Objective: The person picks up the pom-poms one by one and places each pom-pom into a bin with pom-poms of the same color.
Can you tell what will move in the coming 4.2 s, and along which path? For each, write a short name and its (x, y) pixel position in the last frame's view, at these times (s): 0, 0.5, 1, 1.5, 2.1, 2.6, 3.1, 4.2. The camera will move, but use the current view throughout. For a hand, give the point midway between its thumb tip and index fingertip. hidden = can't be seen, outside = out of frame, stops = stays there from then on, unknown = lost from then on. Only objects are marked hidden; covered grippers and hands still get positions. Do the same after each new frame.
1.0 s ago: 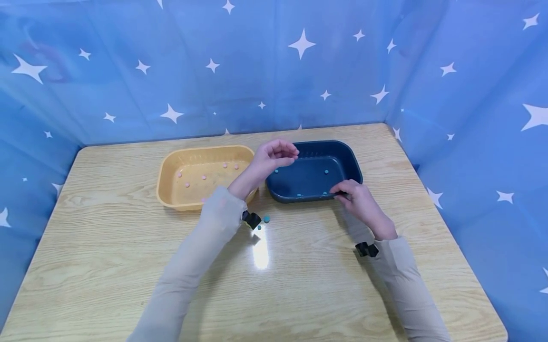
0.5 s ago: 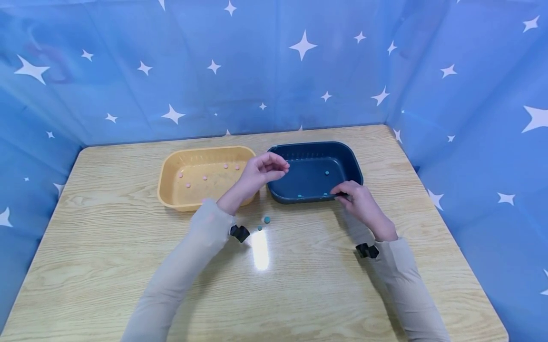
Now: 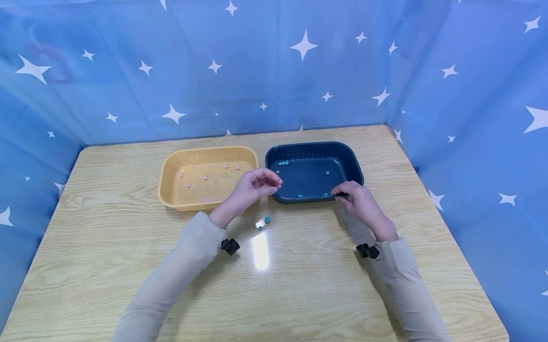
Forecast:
large teal pom-pom: (268, 219) (268, 219) (268, 219) (268, 219) (269, 221) (269, 222) (269, 222) (283, 203)
left hand: (285, 185) (283, 196) (277, 212) (278, 218) (278, 221) (277, 221) (278, 221) (293, 201)

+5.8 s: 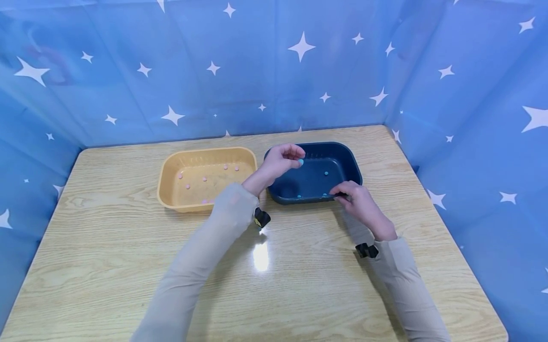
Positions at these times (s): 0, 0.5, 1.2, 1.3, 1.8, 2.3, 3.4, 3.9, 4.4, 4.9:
large teal pom-pom: (301, 161) (305, 154) (289, 195) stops
left hand: (310, 159) (312, 150) (309, 151) (307, 152) (298, 164) (291, 179) (273, 216) (270, 223) (270, 227) (269, 229)

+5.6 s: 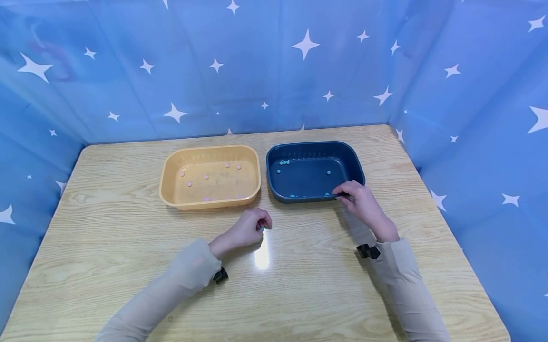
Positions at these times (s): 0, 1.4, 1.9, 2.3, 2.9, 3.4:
small teal pom-pom: (263, 229) (276, 216) (285, 204) (293, 192) (301, 172) hidden
left hand: (270, 229) (284, 217) (293, 204) (302, 191) (309, 171) unknown

